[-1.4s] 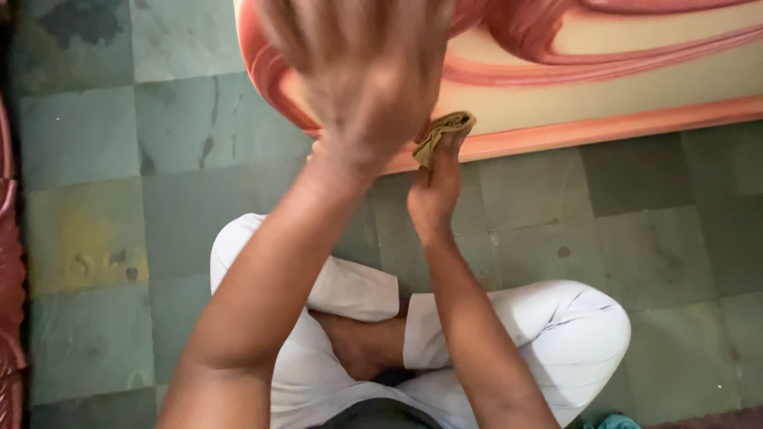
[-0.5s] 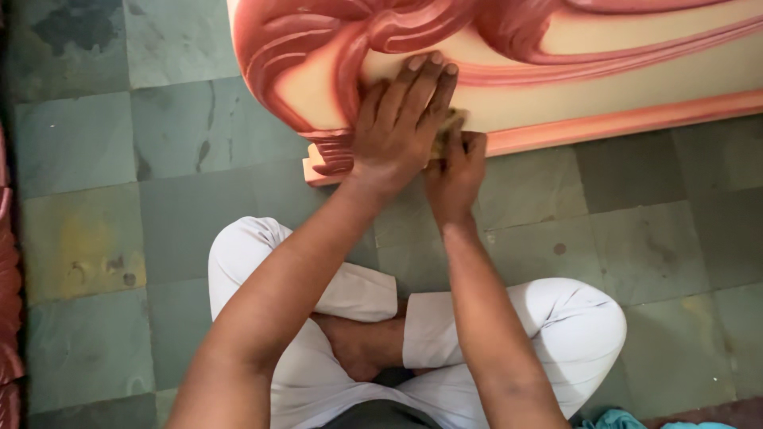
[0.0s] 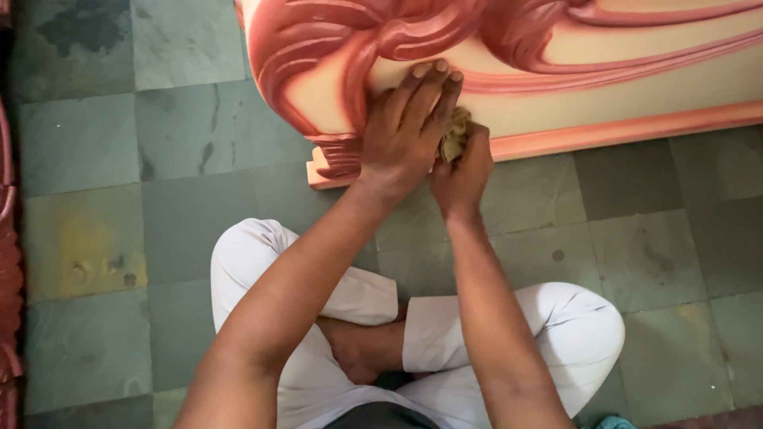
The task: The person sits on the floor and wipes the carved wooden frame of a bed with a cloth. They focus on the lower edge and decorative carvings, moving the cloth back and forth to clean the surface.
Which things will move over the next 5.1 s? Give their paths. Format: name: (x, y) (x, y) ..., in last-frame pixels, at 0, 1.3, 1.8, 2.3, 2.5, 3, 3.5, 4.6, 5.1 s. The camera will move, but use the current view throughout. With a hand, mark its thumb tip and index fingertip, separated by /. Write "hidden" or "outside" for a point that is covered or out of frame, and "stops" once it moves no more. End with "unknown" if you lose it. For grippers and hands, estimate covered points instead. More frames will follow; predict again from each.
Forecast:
olive-yellow cleaning cloth: (455, 133) (268, 158) (251, 125) (273, 124) (274, 121) (268, 125) (292, 172) (440, 197) (480, 186)
pump bottle with yellow nozzle: hidden (269, 3) (269, 3) (289, 6) outside (259, 53) (307, 197) (502, 185) (525, 181)
left hand: (440, 106)/(452, 76) (269, 162)/(254, 146) (254, 129)/(245, 124) (276, 135)/(261, 129) (276, 134)/(263, 125) (266, 133)/(257, 131) (285, 183)/(285, 176) (440, 197)/(435, 187) (481, 188)/(481, 183)
right hand: (447, 146)/(460, 134) (280, 179)/(273, 151) (232, 69)/(254, 42) (272, 23)/outside (277, 9)/outside (245, 49)/(251, 32) (303, 196)/(311, 155) (485, 176)/(523, 142) (512, 167)/(556, 138)

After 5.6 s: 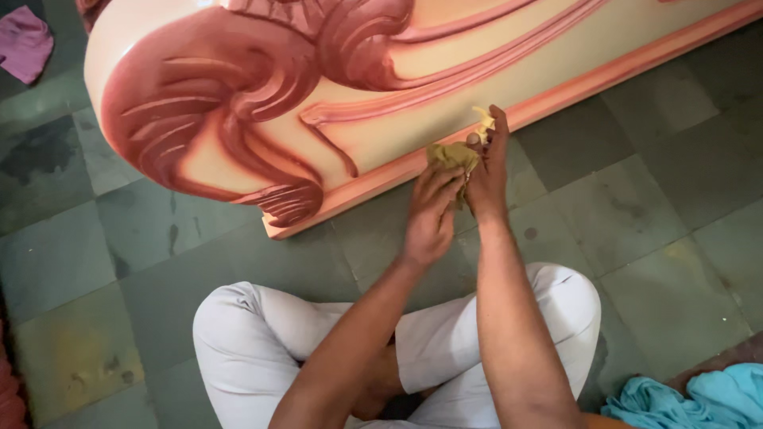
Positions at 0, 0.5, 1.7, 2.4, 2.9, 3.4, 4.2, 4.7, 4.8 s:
olive-yellow cleaning cloth: (451, 160) (445, 173) (468, 162) (449, 158) (401, 184) (394, 194) (422, 182) (437, 175) (435, 173)
pump bottle with yellow nozzle: (477, 145) (463, 148) (484, 156) (465, 149) (413, 174) (403, 185) (439, 165) (462, 152) (460, 151)
left hand: (455, 198)/(462, 175) (454, 195)/(431, 140) (474, 209)/(458, 147) (450, 190)/(436, 141) (419, 217)/(398, 170) (416, 226)/(391, 183) (435, 221)/(410, 166) (446, 205)/(430, 154) (436, 198)/(423, 156)
right hand: (472, 137)/(491, 109) (455, 151)/(486, 112) (457, 154)/(504, 120) (435, 149)/(482, 114) (392, 180)/(421, 138) (383, 193)/(409, 148) (419, 169)/(453, 132) (445, 153)/(475, 121) (441, 154)/(469, 120)

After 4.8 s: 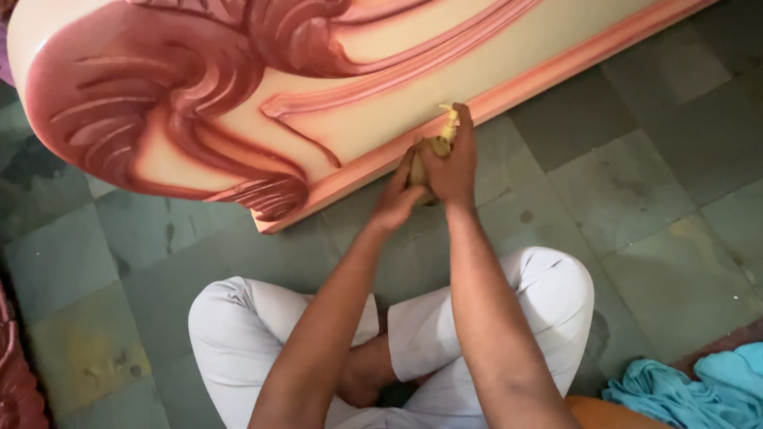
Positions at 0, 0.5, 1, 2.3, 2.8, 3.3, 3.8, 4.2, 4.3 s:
olive-yellow cleaning cloth: (423, 163) (369, 206) (283, 232) (209, 231) (231, 223) (273, 250) (342, 225) (427, 168) (440, 162)
pump bottle with yellow nozzle: (444, 141) (393, 202) (348, 248) (184, 179) (203, 139) (170, 165) hidden hidden hidden
left hand: (424, 190)/(411, 147) (374, 209)/(367, 191) (286, 237)/(273, 232) (208, 244)/(200, 242) (229, 234)/(223, 229) (269, 244)/(267, 230) (321, 227)/(310, 211) (325, 187)/(315, 174) (326, 168)/(321, 156)
right hand: (424, 144)/(453, 107) (373, 192)/(388, 147) (336, 241)/(331, 208) (190, 176)/(182, 160) (203, 143)/(211, 104) (278, 239)/(267, 204) (350, 223)/(345, 219) (432, 170)/(435, 155) (443, 167)/(452, 153)

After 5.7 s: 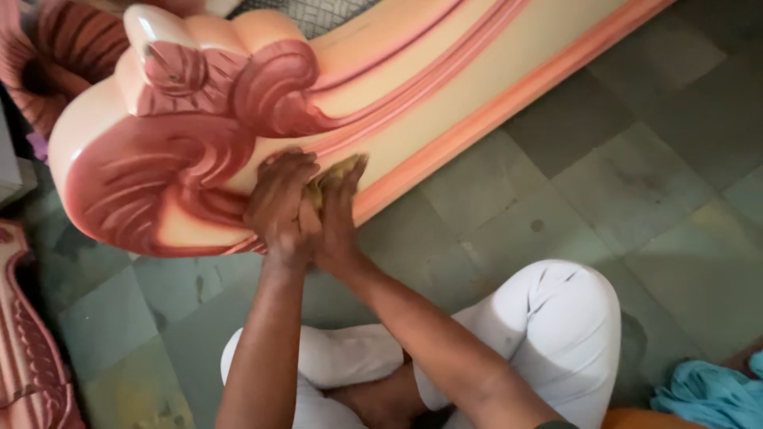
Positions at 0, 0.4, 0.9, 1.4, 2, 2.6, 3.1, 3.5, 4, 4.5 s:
olive-yellow cleaning cloth: (334, 179) (369, 179) (367, 170) (342, 144) (338, 172) (333, 193) (346, 181) (355, 172) (369, 158) (398, 125)
left hand: (301, 185)/(310, 165) (297, 177)/(310, 156) (289, 190)/(301, 165) (275, 210)/(242, 179) (264, 207)/(268, 175) (280, 190)/(264, 152) (302, 173)/(297, 142) (323, 178)/(306, 145) (327, 176)/(308, 145) (307, 167)/(308, 150)
right hand: (304, 210)/(326, 170) (348, 190)/(369, 164) (348, 174)/(358, 166) (314, 167)/(315, 154) (333, 182)/(338, 165) (338, 198)/(337, 189) (334, 200)/(334, 194) (352, 172)/(355, 165) (378, 163)/(378, 148) (407, 122)/(415, 83)

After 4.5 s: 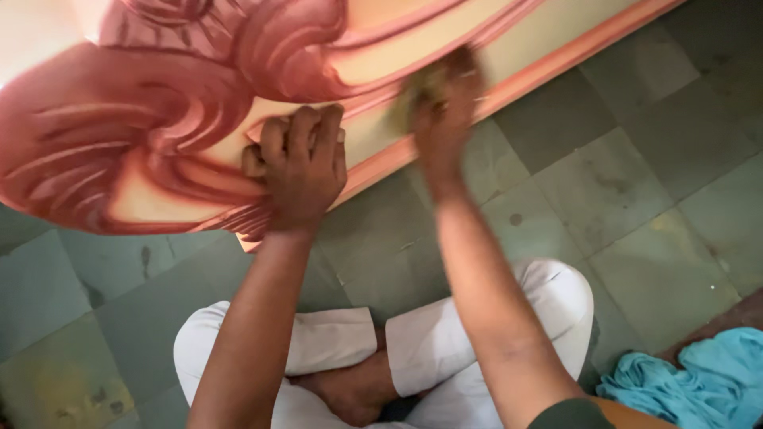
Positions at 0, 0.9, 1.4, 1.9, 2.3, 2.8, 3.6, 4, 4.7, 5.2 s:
olive-yellow cleaning cloth: (424, 93) (538, 25) outside outside outside outside outside outside outside outside
left hand: (330, 129)/(333, 110) (416, 116)/(425, 75) (522, 79)/(523, 68) (550, 86)/(542, 60) (554, 90)/(533, 68) (550, 97)/(526, 78) (547, 91)/(515, 74) (551, 85)/(530, 68) (546, 82)/(519, 72) (549, 84)/(515, 72)

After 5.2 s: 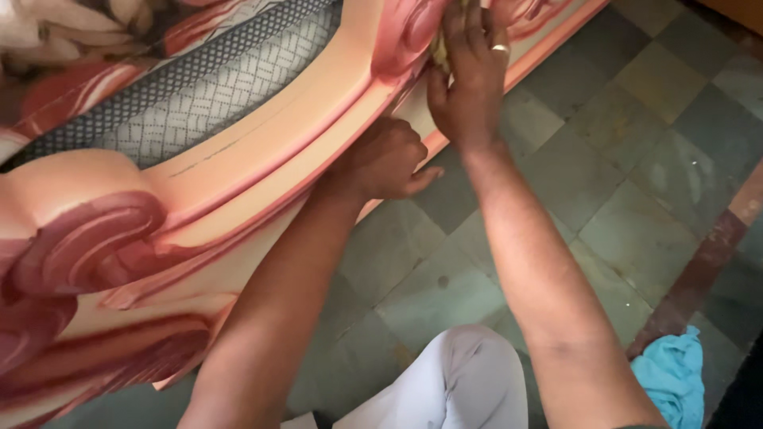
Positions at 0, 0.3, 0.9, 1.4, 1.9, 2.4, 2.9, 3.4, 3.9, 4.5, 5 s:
olive-yellow cleaning cloth: (444, 45) (458, 28) (485, 25) (469, 55) (489, 41) (501, 49) (481, 57) (458, 100) (455, 129) (475, 44) (432, 152)
left hand: (434, 177)/(401, 168) (436, 176)/(403, 168) (435, 169)/(404, 163) (429, 165)/(398, 161) (431, 169)/(399, 165) (432, 178)/(402, 172) (431, 175)/(400, 173) (439, 173)/(413, 172) (439, 167)/(421, 172) stops
right hand: (439, 64)/outside (457, 52)/outside (481, 41)/(483, 15) (472, 79)/(463, 61) (480, 72)/(495, 27) (499, 69)/(489, 50) (473, 96)/(469, 71) (451, 107)/(442, 110) (445, 124)/(430, 127) (459, 75)/(469, 53) (420, 156)/(425, 153)

